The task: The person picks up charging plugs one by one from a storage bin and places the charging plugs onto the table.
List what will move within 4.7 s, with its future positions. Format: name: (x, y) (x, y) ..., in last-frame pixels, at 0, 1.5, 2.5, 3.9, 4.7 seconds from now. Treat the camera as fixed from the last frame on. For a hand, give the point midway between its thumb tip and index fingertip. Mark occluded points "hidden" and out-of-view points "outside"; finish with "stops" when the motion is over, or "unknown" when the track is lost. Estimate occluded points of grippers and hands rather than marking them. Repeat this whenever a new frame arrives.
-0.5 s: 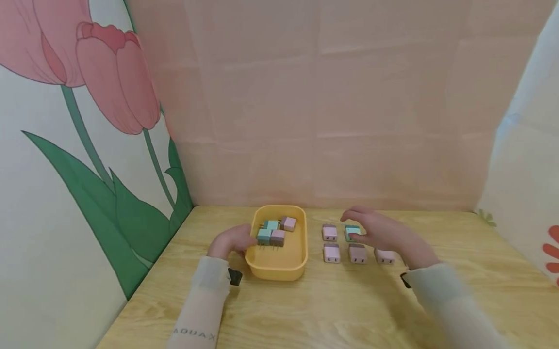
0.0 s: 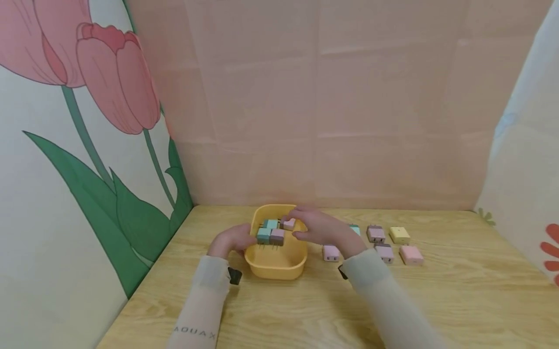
purple charging plug: (277, 237) (276, 246) (278, 251) stops
right hand: (304, 229) (289, 247) (293, 251) stops

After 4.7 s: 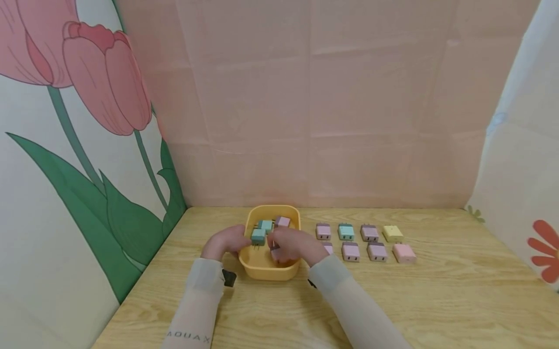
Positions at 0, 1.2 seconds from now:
purple charging plug: (276, 254) (280, 235)
right hand: (287, 254) (291, 239)

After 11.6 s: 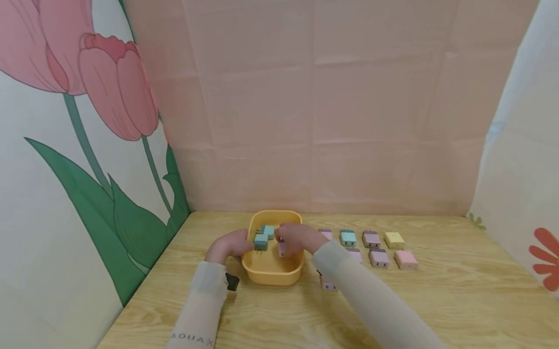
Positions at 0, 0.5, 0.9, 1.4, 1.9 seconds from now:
purple charging plug: (282, 248) (283, 244) (289, 241) (308, 238) (329, 247)
right hand: (294, 248) (294, 244) (300, 243) (318, 240) (338, 248)

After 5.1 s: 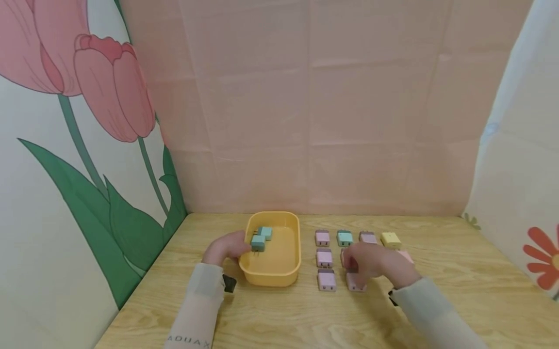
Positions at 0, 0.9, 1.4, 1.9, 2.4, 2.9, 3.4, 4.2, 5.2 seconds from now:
right hand: (368, 276) (368, 276) (368, 276) (366, 275) (354, 261) (328, 247) (300, 240) (281, 243) (281, 241)

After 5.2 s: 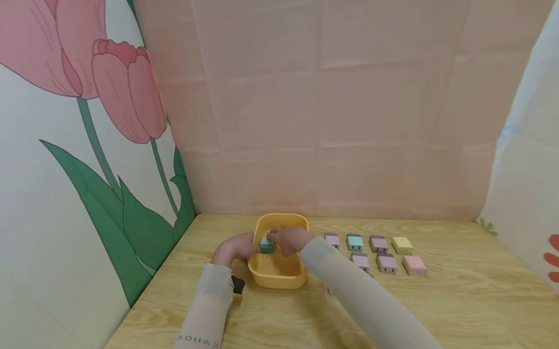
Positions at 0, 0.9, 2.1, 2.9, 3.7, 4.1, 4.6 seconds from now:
teal charging plug: hidden (281, 237) (284, 255) (285, 257) stops
right hand: (290, 244) (299, 248) (299, 256) (301, 257) (301, 260) stops

